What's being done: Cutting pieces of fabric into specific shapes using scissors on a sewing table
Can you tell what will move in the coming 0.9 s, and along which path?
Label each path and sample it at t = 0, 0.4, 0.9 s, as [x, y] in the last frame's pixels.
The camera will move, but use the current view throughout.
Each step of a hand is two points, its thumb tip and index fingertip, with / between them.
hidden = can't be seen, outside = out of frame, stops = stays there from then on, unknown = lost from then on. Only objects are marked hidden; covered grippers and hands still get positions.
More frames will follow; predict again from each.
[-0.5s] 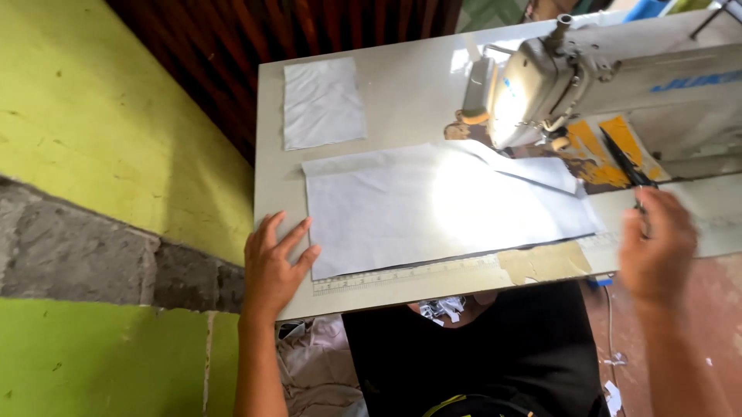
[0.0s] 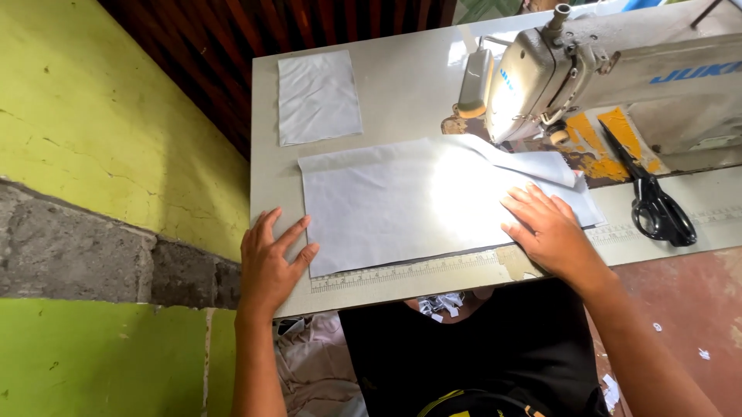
left hand: [318, 247]/[309, 220] [313, 247]/[305, 218] [301, 233]/[287, 204]
right hand: [507, 225]/[499, 200] [505, 224]/[499, 198] [528, 215]/[531, 200]

